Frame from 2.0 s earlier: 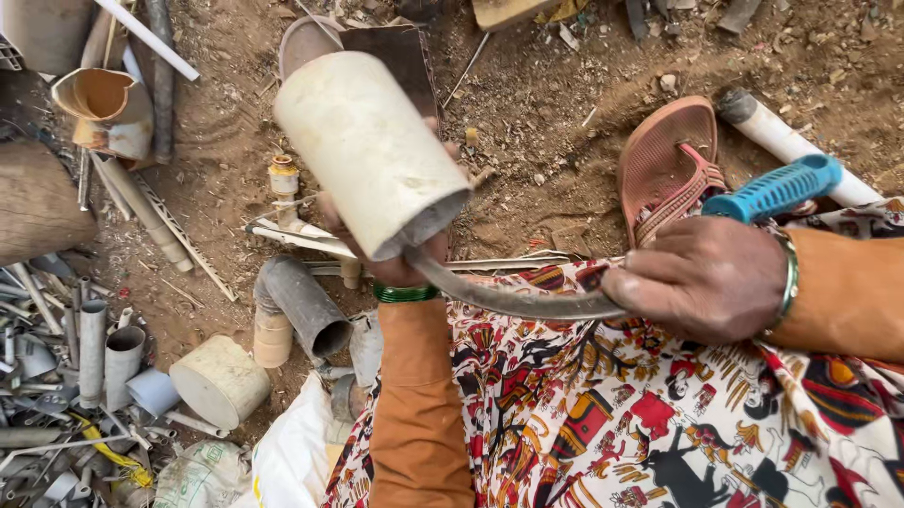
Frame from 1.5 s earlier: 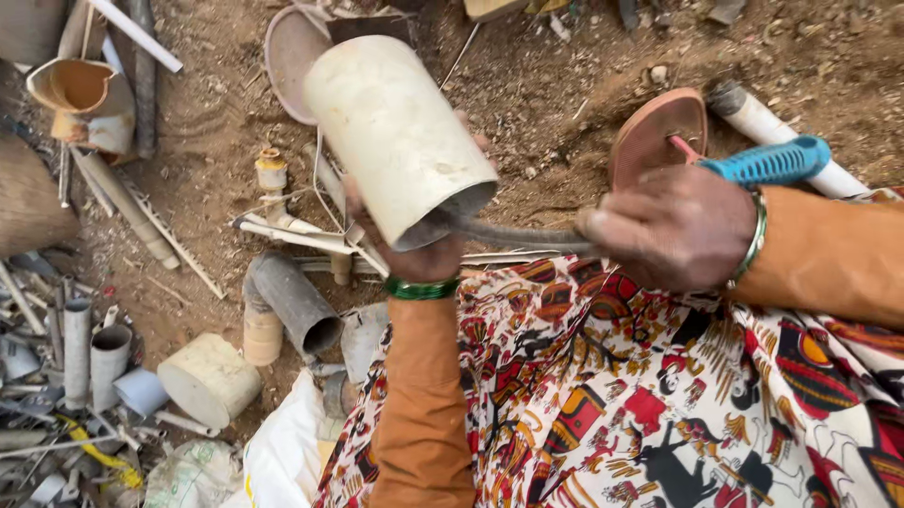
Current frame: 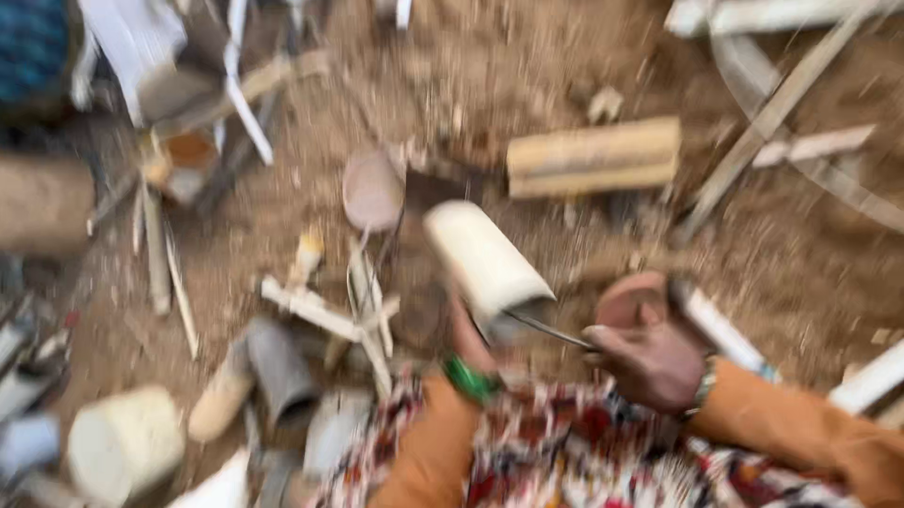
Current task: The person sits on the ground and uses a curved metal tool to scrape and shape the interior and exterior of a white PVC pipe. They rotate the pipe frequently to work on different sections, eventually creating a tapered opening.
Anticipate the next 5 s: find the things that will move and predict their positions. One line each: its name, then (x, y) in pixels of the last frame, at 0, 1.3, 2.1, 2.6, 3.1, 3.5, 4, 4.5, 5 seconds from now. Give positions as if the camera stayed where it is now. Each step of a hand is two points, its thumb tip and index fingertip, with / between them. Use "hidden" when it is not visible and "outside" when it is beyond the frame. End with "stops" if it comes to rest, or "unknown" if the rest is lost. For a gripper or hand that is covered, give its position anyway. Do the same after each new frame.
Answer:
wide white PVC pipe piece: (489, 265) (460, 270) (453, 265) (485, 268) (460, 265) (453, 274) (482, 286) (450, 274) (479, 269)
curved metal sickle with blue handle: (572, 340) (514, 361) (525, 371) (548, 341) (561, 379) (558, 383) (553, 345) (560, 391) (574, 360)
left hand: (443, 292)/(475, 264) (434, 282)/(497, 247) (412, 286)/(454, 250) (441, 297)/(477, 265) (431, 277)/(462, 255) (426, 283)/(449, 266) (455, 296)/(466, 279) (430, 287)/(456, 270) (456, 290)/(468, 268)
right hand: (615, 362)/(596, 335) (572, 384)/(545, 350) (584, 385)/(558, 357) (598, 369)/(580, 343) (610, 396)/(590, 365) (608, 392)/(599, 375) (590, 370)/(582, 352) (616, 409)/(593, 376) (617, 389)/(602, 362)

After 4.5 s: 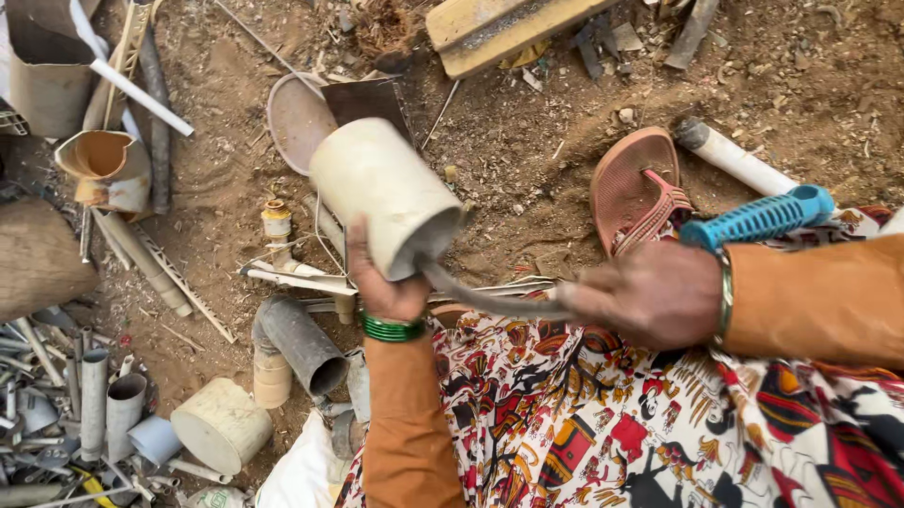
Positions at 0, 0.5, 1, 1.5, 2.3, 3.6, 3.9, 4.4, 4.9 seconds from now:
wide white PVC pipe piece: (386, 196) (416, 183) (413, 162) (449, 169) (408, 206) (428, 197) (424, 203) (453, 198) (452, 190)
curved metal sickle with blue handle: (527, 308) (540, 268) (533, 255) (528, 254) (534, 295) (526, 304) (516, 297) (518, 246) (515, 235)
left hand: (361, 221)/(396, 187) (390, 218)/(406, 183) (360, 227)/(376, 170) (413, 192)/(447, 174) (356, 213)/(411, 159) (371, 215)/(407, 171) (359, 209)/(411, 151) (389, 209)/(452, 146) (392, 205)/(448, 148)
right hand: (590, 313)/(561, 284) (590, 290)/(571, 264) (570, 287)/(560, 267) (574, 273)/(568, 256) (581, 310)/(573, 291) (576, 323)/(566, 301) (569, 305)/(556, 289) (553, 278)/(541, 263) (550, 265)/(545, 250)

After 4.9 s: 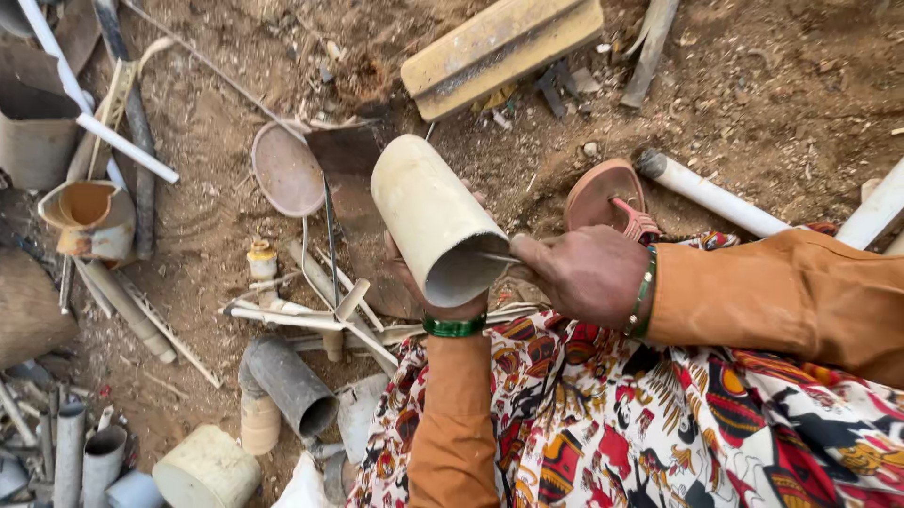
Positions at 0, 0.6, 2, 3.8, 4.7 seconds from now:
wide white PVC pipe piece: (438, 220) (440, 221) (444, 221) (380, 207) (213, 267)
curved metal sickle with blue handle: (500, 258) (494, 266) (522, 259) (576, 209) (549, 241)
left hand: (382, 239)/(431, 180) (387, 235)/(432, 179) (389, 235)/(411, 197) (322, 149)/(345, 91) (164, 327)/(185, 218)
right hand: (536, 284)/(530, 269) (521, 276)/(525, 263) (551, 270)/(547, 255) (630, 234)/(618, 218) (618, 315)/(622, 306)

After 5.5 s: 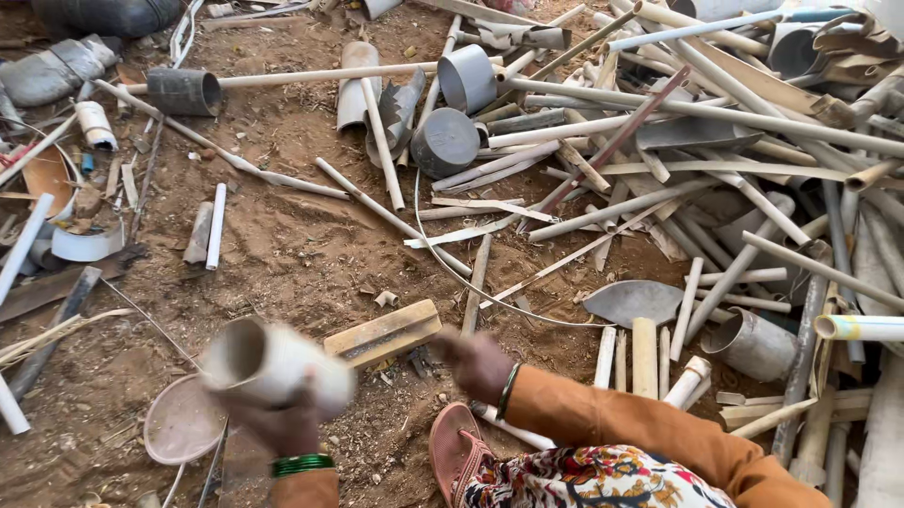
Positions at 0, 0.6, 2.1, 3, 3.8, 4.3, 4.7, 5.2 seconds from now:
wide white PVC pipe piece: (277, 368) (282, 362) (285, 330) (257, 338) (260, 340) (261, 340) (268, 334) (252, 357)
curved metal sickle with blue handle: (424, 340) (426, 315) (373, 339) (373, 332) (379, 335) (327, 375) (354, 380) (391, 392)
left hand: (317, 366)/(209, 372) (270, 372)/(242, 350) (235, 355)/(262, 306) (208, 378)/(234, 318) (211, 379)/(236, 319) (209, 383)/(235, 321) (222, 383)/(245, 325) (203, 411)/(217, 351)
right hand: (433, 353)/(433, 364) (448, 336)/(447, 344) (398, 355)/(400, 348) (399, 343)/(393, 337) (398, 359)/(358, 335) (387, 371)/(345, 356) (390, 385)/(345, 372) (419, 389)/(396, 379)

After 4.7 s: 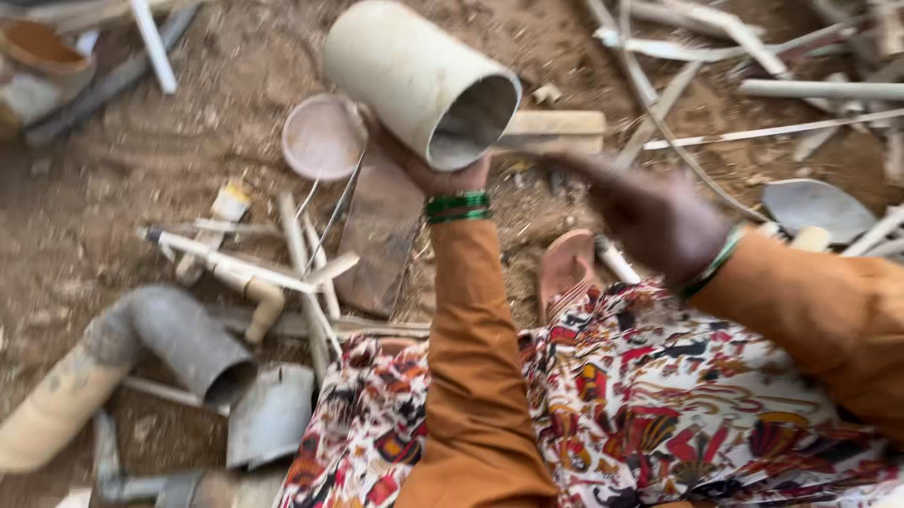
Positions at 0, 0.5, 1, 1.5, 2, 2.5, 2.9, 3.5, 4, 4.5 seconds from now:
wide white PVC pipe piece: (421, 85) (399, 104) (419, 111) (404, 114) (404, 112) (410, 100) (434, 85) (388, 85) (421, 58) (407, 100)
curved metal sickle with blue handle: (558, 159) (580, 194) (573, 121) (567, 158) (568, 154) (580, 131) (587, 122) (541, 232) (558, 212) (528, 219)
left hand: (364, 120)/(396, 65) (342, 141)/(363, 82) (342, 143)/(358, 84) (337, 148)/(363, 79) (341, 147)/(373, 80) (348, 120)/(382, 73) (378, 86)/(409, 52) (357, 82)/(396, 42) stops
right hand: (592, 183)/(560, 143) (617, 203)/(594, 181) (613, 173)/(610, 174) (606, 195)/(601, 190) (615, 195)/(609, 195) (625, 174)/(616, 176) (604, 163)/(597, 155) (593, 261)/(569, 233) (604, 242)/(590, 214) (570, 249)/(562, 232)

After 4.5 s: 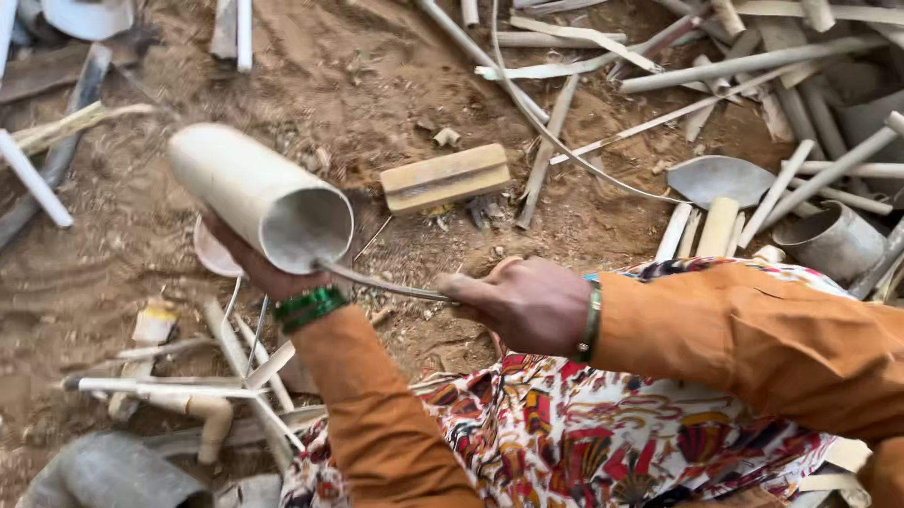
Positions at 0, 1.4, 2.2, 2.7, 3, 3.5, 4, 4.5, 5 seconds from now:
wide white PVC pipe piece: (261, 198) (278, 198) (354, 205) (287, 201) (366, 179) (392, 162) (352, 187) (366, 192) (256, 234)
curved metal sickle with blue handle: (410, 291) (418, 316) (422, 296) (415, 343) (427, 236) (434, 230) (423, 277) (445, 254) (462, 186)
left hand: (196, 202)/(230, 148) (257, 198)/(288, 151) (290, 185)/(318, 144) (294, 175)/(320, 134) (302, 178)/(331, 137) (301, 185)/(333, 147) (303, 182)/(346, 149) (273, 186)/(317, 151) (242, 215)/(208, 241)
right hand: (458, 310)/(447, 294) (458, 325)/(470, 317) (470, 321)/(479, 306) (461, 358)/(462, 343) (453, 272)/(457, 259) (453, 257)/(465, 245) (454, 299)/(454, 284) (467, 276)/(474, 267) (499, 225)/(508, 221)

